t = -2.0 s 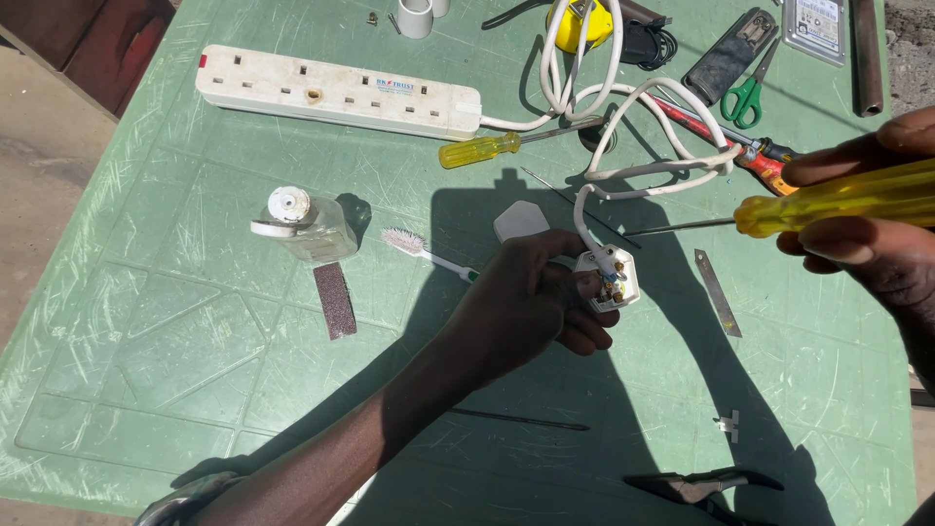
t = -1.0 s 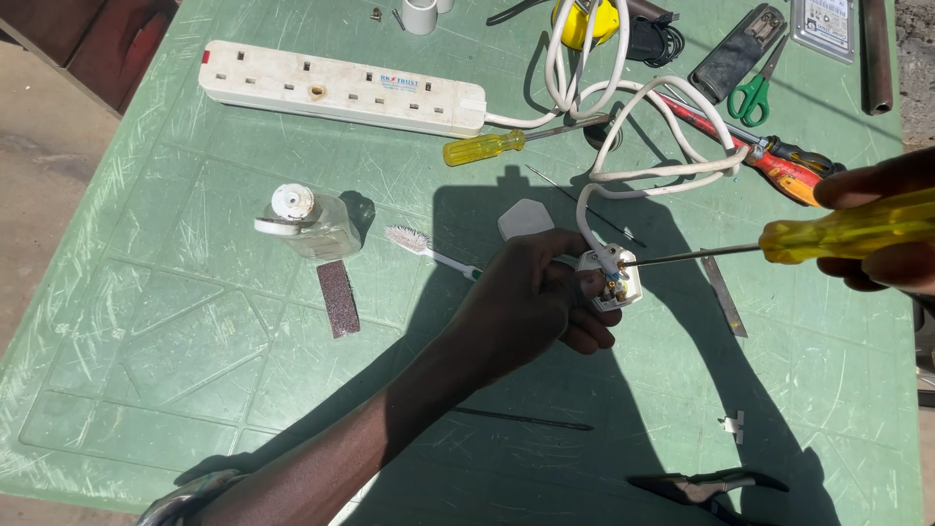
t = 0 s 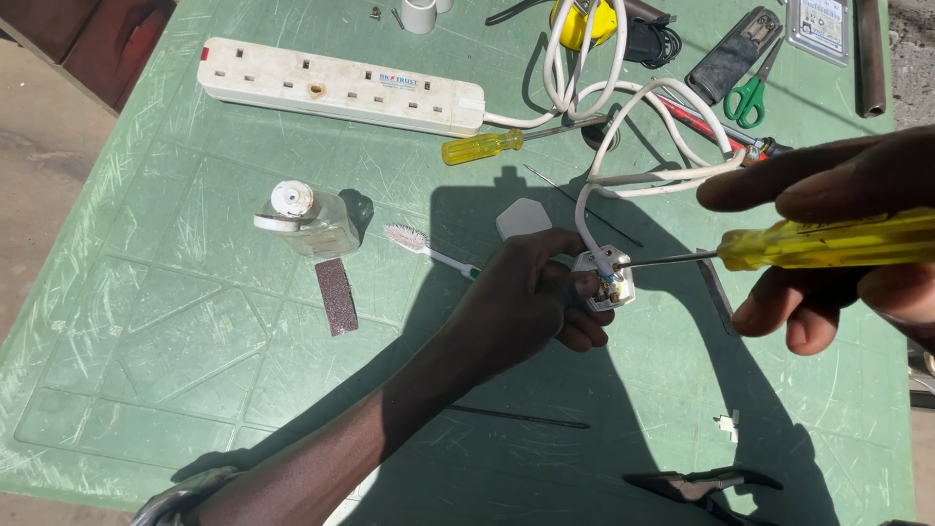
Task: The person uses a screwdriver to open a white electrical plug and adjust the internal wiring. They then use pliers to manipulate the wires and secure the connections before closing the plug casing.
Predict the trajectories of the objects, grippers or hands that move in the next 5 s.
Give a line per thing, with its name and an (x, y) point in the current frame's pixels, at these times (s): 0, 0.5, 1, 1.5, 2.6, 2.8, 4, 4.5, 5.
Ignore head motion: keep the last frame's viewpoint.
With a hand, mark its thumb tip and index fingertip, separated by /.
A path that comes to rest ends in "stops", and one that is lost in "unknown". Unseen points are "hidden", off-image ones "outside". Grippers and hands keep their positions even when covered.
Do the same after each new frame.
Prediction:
white electrical plug with cord: (605, 279) (606, 283) (606, 282) (595, 248) (626, 238) (635, 242) (654, 278) (624, 268) (616, 276)
long yellow-handled screwdriver: (767, 248) (761, 275) (759, 258) (721, 311) (674, 367) stops
left hand: (593, 283)/(610, 274) (597, 285)/(613, 280) (595, 281)/(611, 283) (618, 267)/(606, 260) (642, 251)/(627, 291) (646, 250)/(631, 295) (632, 283)/(631, 280) (620, 272)/(607, 264) (601, 288)/(587, 286)
right hand: (847, 261)/(773, 220) (761, 321)/(817, 215) (803, 233)/(776, 224) (716, 232)/(733, 273) (641, 277)/(653, 280) (647, 284)/(656, 295) (611, 316)/(660, 253) (643, 299)/(622, 257) (625, 309)/(624, 288)

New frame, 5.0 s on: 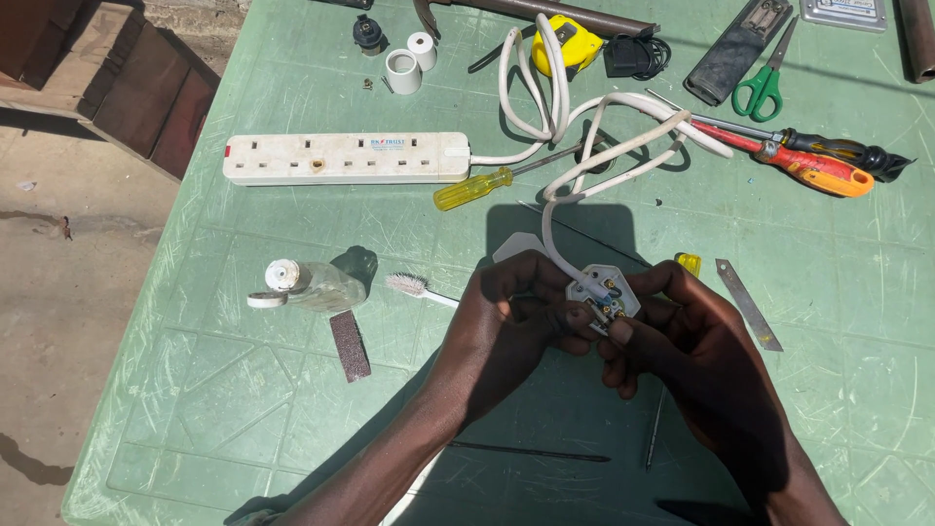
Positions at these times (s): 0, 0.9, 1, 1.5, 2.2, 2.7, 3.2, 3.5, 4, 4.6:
white electrical plug with cord: (603, 297) (603, 291) (606, 292) (603, 290) (595, 278) (573, 272) (521, 227) (545, 256) (551, 259) (550, 275)
black needle-nose pliers: (723, 517) (723, 517) (723, 517) (723, 517) (723, 517) (723, 517) (723, 517) (752, 498) (806, 468) (607, 385)
left hand: (588, 310)/(574, 309) (591, 314)/(575, 297) (591, 315)/(575, 299) (601, 296)/(589, 283) (572, 275)/(582, 261) (562, 265)/(571, 225) (478, 221)/(540, 195) (504, 223)/(566, 214) (506, 237)/(566, 217) (503, 250)/(583, 234)
right hand: (615, 328)/(618, 307) (618, 319)/(617, 299) (619, 319)/(620, 301) (622, 311)/(611, 298) (711, 253)/(705, 243) (771, 244)/(769, 249) (718, 358)/(715, 335) outside/(782, 481) (794, 498)/(775, 437) (613, 437)/(569, 418)

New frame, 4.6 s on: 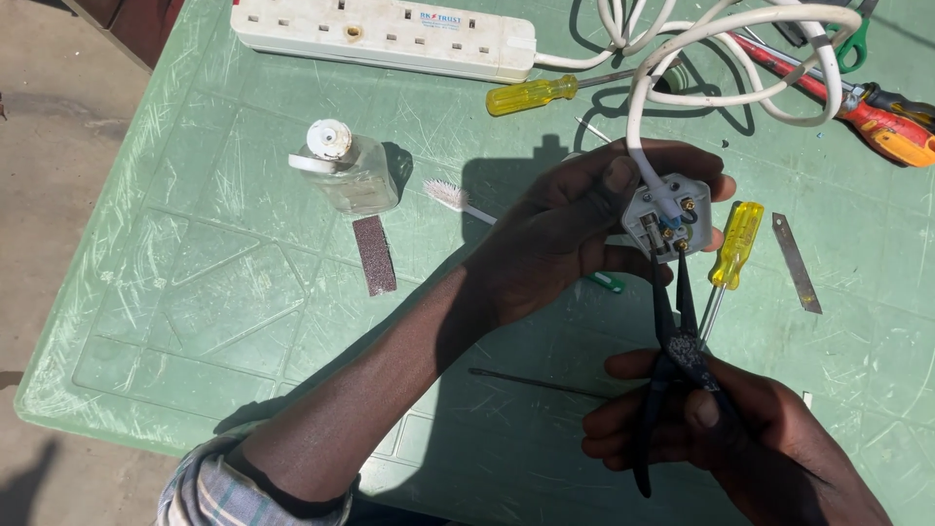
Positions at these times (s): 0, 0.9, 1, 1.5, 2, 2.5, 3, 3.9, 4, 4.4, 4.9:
white electrical plug with cord: (668, 218) (671, 230) (670, 230) (665, 233) (667, 236) (670, 240) stops
black needle-nose pliers: (682, 352) (680, 354) (678, 353) (672, 354) (702, 375) (668, 344) (668, 347) (668, 350) (673, 346) (681, 349) (672, 348)
left hand: (627, 176)/(708, 173) (635, 181)/(718, 189) (634, 180)/(716, 188) (634, 181)/(712, 196) (636, 186)/(714, 201) (639, 189)/(712, 204) stops
right hand: (686, 408)/(614, 383) (682, 379)/(618, 390) (681, 376)/(624, 395) (675, 382)/(630, 406) (707, 400)/(621, 354) (684, 375)/(607, 331) (685, 386)/(608, 340) (671, 388)/(597, 362) (676, 385)/(602, 378) (692, 388)/(604, 353) (680, 396)/(604, 375)

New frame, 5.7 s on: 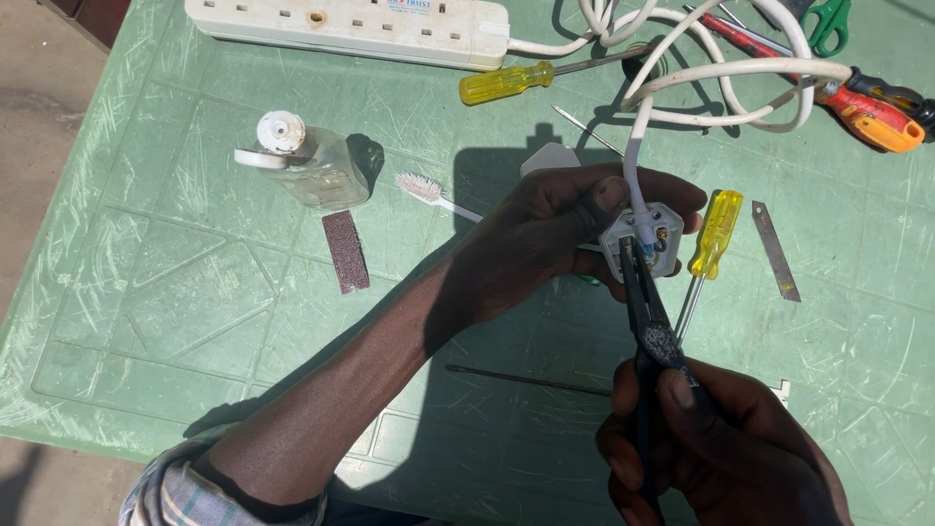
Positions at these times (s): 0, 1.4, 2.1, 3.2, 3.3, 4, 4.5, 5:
white electrical plug with cord: (641, 243) (634, 224) (607, 181) (569, 111) (554, 118) (627, 162) (637, 183) (636, 193)
white plug cover: (549, 158) (549, 158) hidden (589, 193) (630, 183) (758, 159) (667, 179) (668, 187)
black needle-nose pliers: (656, 343) (655, 406) (806, 372) (817, 398) stops
left hand: (624, 189)/(691, 209) (604, 173)/(671, 180) (612, 164)/(630, 126) (527, 45)/(611, 50) (518, 46)/(601, 55) (594, 126)/(658, 120) (625, 154)/(653, 132) (646, 170)/(669, 139)
right hand: (671, 376)/(614, 410) (662, 428)/(598, 396) (749, 369)/(747, 373) (563, 205)/(595, 150) (616, 216)/(643, 134) (757, 218)/(756, 110) (640, 235)/(687, 149) (644, 241)/(676, 148)

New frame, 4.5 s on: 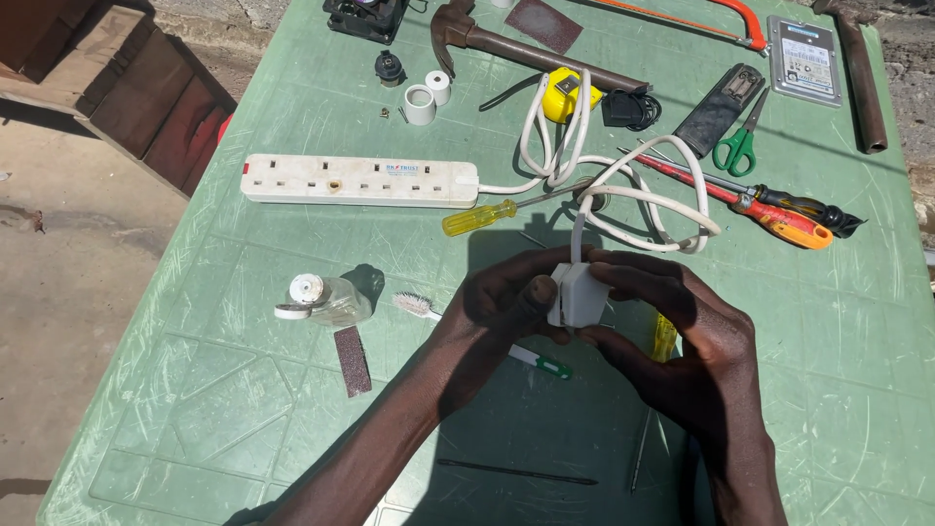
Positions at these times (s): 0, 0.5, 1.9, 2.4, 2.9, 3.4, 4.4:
white electrical plug with cord: (570, 295) (572, 301) (577, 299) (575, 298) (576, 283) (572, 295) (582, 328)
white plug cover: (584, 295) (586, 301) (593, 297) (591, 296) (597, 279) (582, 297) (590, 332)
small metal screw: (605, 324) (605, 324) (605, 324) (605, 324) (605, 324) (605, 324) (602, 346)
left hand: (546, 283)/(583, 253) (564, 292)/(593, 260) (574, 333)/(578, 269) (571, 334)/(573, 277) (581, 298)/(577, 248) (578, 269)/(564, 272) (584, 303)/(568, 321)
right hand: (582, 332)/(601, 270) (589, 335)/(597, 268) (587, 341)/(600, 279) (580, 330)/(585, 285) (577, 308)/(589, 266) (663, 301)/(662, 264) (626, 354)/(619, 354)

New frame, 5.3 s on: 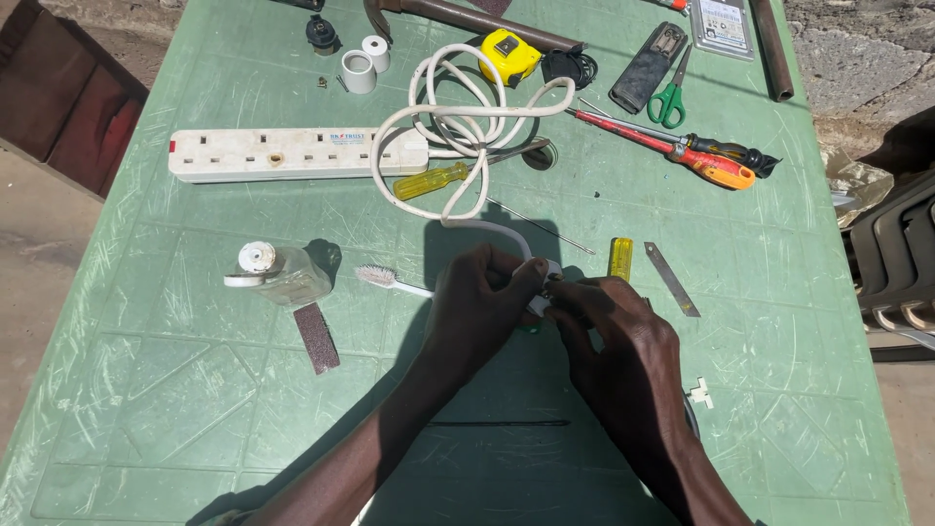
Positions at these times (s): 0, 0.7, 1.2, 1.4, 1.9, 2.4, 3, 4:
white electrical plug with cord: (542, 286) (557, 273) (543, 273) (551, 285) (556, 294) (554, 297) stops
white plug cover: (545, 285) (559, 273) (545, 273) (553, 286) (559, 294) (557, 297) stops
long yellow-handled screwdriver: (619, 266) (619, 266) (619, 266) (619, 266) (709, 290) (717, 290) (708, 289) (672, 320)
black needle-nose pliers: (688, 412) (677, 359) (661, 365) stops
right hand: (566, 317)/(554, 291) (718, 416)/(712, 399) (685, 362)/(676, 353) (734, 296)/(730, 298) (726, 232)/(724, 232) (779, 309)/(779, 263) (754, 301)/(761, 266) (711, 376)/(702, 314)

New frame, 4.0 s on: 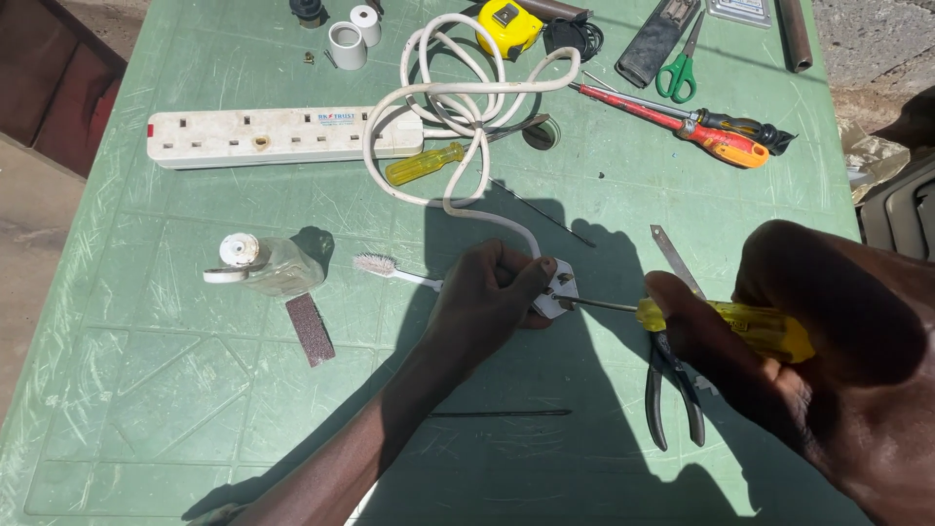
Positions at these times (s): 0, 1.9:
long yellow-handled screwdriver: (687, 317) (722, 308)
right hand: (723, 371)/(715, 303) (852, 357)/(797, 300)

